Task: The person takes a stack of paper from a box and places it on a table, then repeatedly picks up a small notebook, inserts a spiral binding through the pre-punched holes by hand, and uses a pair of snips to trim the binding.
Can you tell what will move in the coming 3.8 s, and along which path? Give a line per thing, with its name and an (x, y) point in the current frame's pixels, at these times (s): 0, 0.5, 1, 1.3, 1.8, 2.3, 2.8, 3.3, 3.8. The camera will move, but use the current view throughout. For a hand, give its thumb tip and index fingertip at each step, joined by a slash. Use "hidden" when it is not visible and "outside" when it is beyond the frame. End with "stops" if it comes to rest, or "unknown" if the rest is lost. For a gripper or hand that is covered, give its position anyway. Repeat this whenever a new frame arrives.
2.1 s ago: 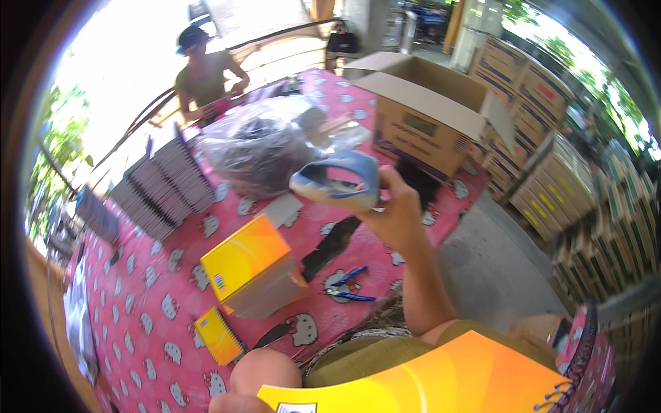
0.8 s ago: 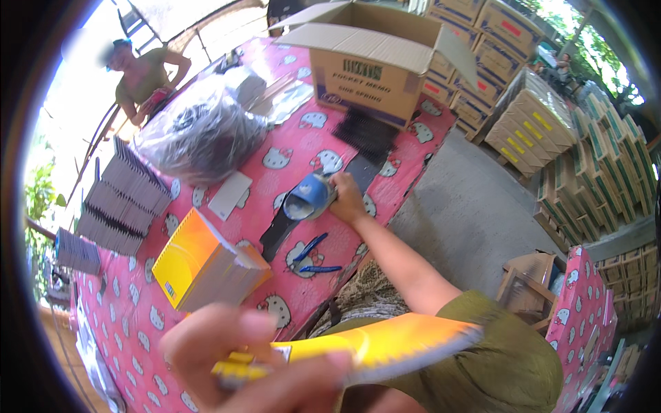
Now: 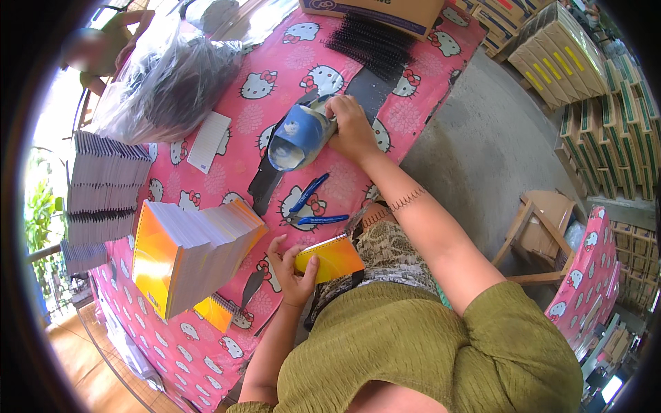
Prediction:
blue slide sandal: (302, 135) (300, 144) (313, 135) stops
yellow pocket notebook: (329, 260) (330, 268) (331, 272) (333, 271) (334, 262) hidden hidden hidden (311, 247)
left hand: (315, 258)/(304, 249) (312, 266)/(299, 260) (312, 270)/(299, 262) (316, 268)/(304, 260) (315, 257)/(305, 252) (304, 233)/(295, 223) (300, 213)/(289, 202) (302, 229)/(290, 219) (299, 263)/(291, 261)
right hand: (332, 126)/(331, 114) (329, 137)/(322, 123) (348, 130)/(328, 115) (446, 138)/(441, 120) (427, 265)/(425, 250) (422, 238)/(427, 231) (412, 212)/(416, 209) (409, 206)/(412, 206) (395, 201)/(398, 176)

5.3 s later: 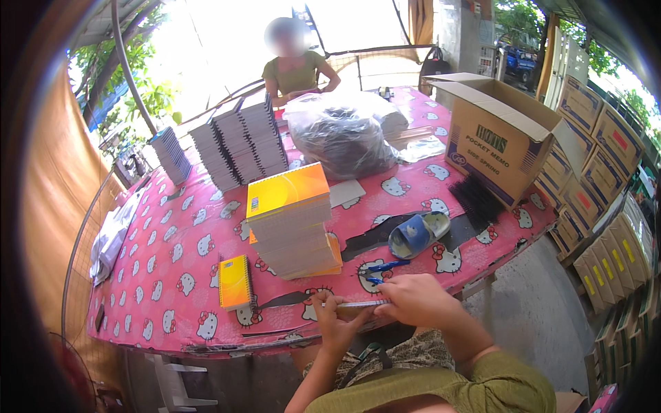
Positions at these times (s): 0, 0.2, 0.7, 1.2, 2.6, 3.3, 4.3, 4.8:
blue-handled snips: (380, 272) (380, 272) (380, 272) (380, 272) (382, 276) (352, 345) (383, 275) (383, 275)
yellow pocket notebook: (356, 308) (357, 307) (352, 309) (341, 307) (305, 311) (311, 315) (237, 276) (227, 280)
left hand: (372, 310)/(348, 302) (372, 310)/(347, 302) (368, 313)/(348, 303) (340, 310)/(327, 297) (319, 330)/(308, 325) (318, 336)/(312, 331) (218, 284)/(217, 282) (194, 299)/(206, 291)
right hand: (380, 317)/(390, 299) (374, 318)/(382, 299) (368, 324)/(375, 307) (357, 322)/(367, 303) (382, 287)/(388, 261) (353, 343)/(350, 343) (241, 261)/(250, 252) (232, 268)/(246, 257)

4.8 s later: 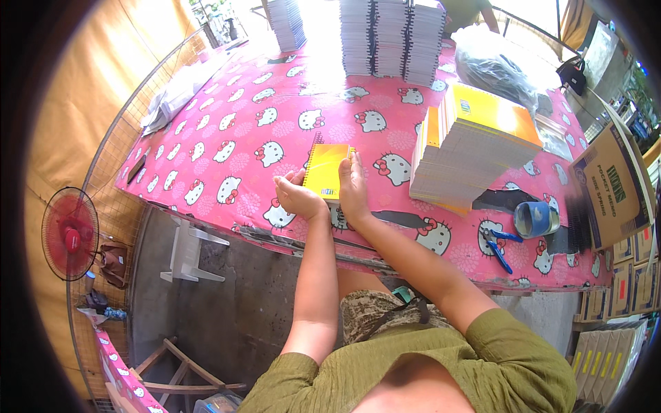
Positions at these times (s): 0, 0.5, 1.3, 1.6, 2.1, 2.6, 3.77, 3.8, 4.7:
tall stack of unbound yellow notebooks: (472, 147) (472, 147) (472, 147) (465, 144) (444, 119) (457, 126) (450, 128) stops
small bundle of unbound yellow notebooks: hidden hidden hidden hidden hidden (479, 87) (495, 88) (503, 90) (449, 221)
left hand: (274, 178)/(290, 173) (265, 188)/(285, 180) (384, 159)/(396, 165) (397, 153)/(411, 157) (399, 126)/(411, 133) (408, 59)/(425, 82) (425, 68)/(418, 84) (428, 69)/(417, 81) (425, 223)/(417, 204)
right hand: (344, 159)/(355, 153) (346, 124)/(338, 147) (503, 178)/(474, 180) (485, 156)/(449, 160) (481, 127)/(453, 140) (495, 73)/(483, 87) (508, 83)/(501, 87) (514, 84)/(507, 85) (451, 233)/(470, 210)

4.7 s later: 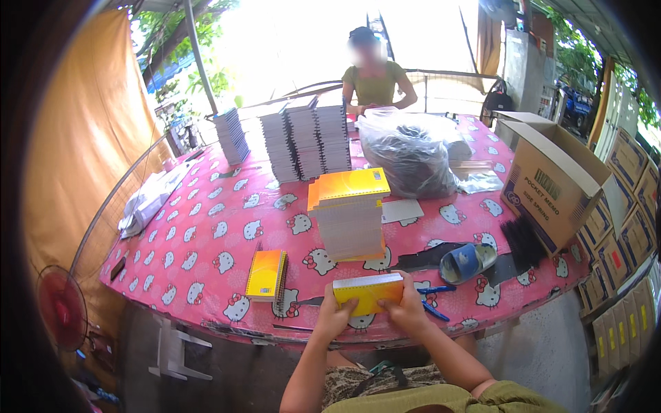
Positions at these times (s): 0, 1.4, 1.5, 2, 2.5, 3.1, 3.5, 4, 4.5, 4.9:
yellow pocket notebook: hidden (372, 291) (368, 293) (406, 295) (370, 302) (368, 299) (366, 293) (369, 297) (367, 299) (371, 302)
small bundle of unbound yellow notebooks: (368, 293) (376, 310) stops
left hand: (354, 300)/(344, 285) (380, 291)/(377, 286) (378, 291)/(377, 287) (400, 292)/(403, 282) (369, 292)/(365, 286) (369, 289)/(366, 283) (382, 292)/(376, 286) (383, 295)/(377, 291) (381, 298)/(376, 294) (381, 301)/(376, 292)
right hand: (379, 302)/(391, 278) (490, 230)/(497, 228) (501, 232)/(507, 230) (497, 226)/(504, 223) (382, 286)/(389, 282) (384, 281)/(383, 275) (397, 292)/(396, 285) (398, 290)/(402, 287) (394, 295)/(398, 288) (456, 263)/(459, 238)

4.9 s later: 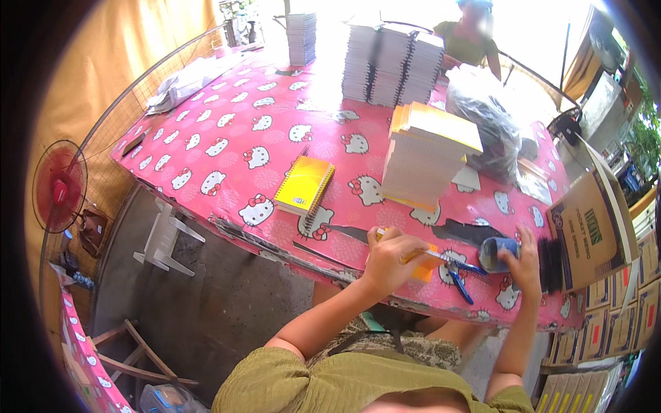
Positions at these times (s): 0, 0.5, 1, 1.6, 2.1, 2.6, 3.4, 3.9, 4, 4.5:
blue slide sandal: (500, 255) (511, 237) (467, 237) (450, 223) (453, 205) (496, 245) stops
blue-handled snips: (458, 273) (458, 273) (458, 273) (458, 273) (458, 273) (458, 273) (415, 276) (462, 261) (459, 273) (464, 269)
yellow pocket notebook: (412, 255) (413, 250) (419, 248) (417, 251) (424, 244) (417, 210) (409, 238) (337, 193) (308, 173) (318, 191)
black spiral coil: (444, 258) (435, 258) (439, 252) (426, 243) (428, 235) (427, 211) (415, 240) (346, 186) (317, 164) (328, 195)
left hand: (422, 258)/(422, 246) (426, 261)/(423, 243) (432, 256)/(425, 237) (407, 235)/(401, 214) (392, 232)/(391, 217) (411, 236)/(407, 229) (400, 257)/(396, 251) (319, 192)/(316, 180) (298, 153)/(297, 143) (350, 169)/(352, 155)
right hand: (497, 253)/(508, 231) (508, 260)/(520, 237) (475, 252)/(482, 227) (455, 237)/(458, 211) (465, 226)/(469, 199) (453, 279)/(475, 253) (412, 287)/(424, 269) (449, 273)/(461, 259) (453, 277)/(464, 265) (529, 253)/(532, 252)

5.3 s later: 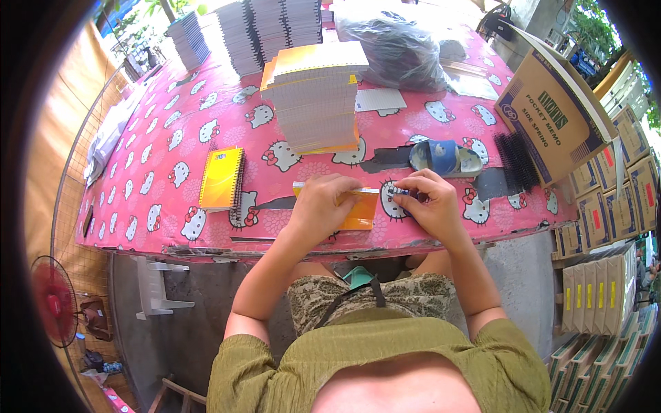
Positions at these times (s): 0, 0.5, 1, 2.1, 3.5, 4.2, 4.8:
blue slide sandal: (445, 158) (445, 158) (445, 158) (445, 158) (379, 167) (366, 143) (424, 145)
blue-handled snips: (403, 192) (403, 192) (403, 192) (403, 192) (403, 192) (403, 192) (406, 208)
black spiral coil: (397, 191) (388, 196) (383, 197) (370, 203) (365, 197) (348, 184) (351, 199)
left hand: (357, 198)/(357, 185) (358, 203)/(353, 194) (357, 206)/(352, 195) (362, 211)/(356, 199) (353, 200)/(333, 164) (313, 193)/(307, 178) (342, 216)/(332, 208)
right hand: (399, 199)/(399, 185) (386, 202)/(385, 193) (385, 204)/(382, 190) (374, 206)/(378, 202) (389, 178)/(388, 159) (389, 153)/(385, 133) (414, 220)/(421, 195)

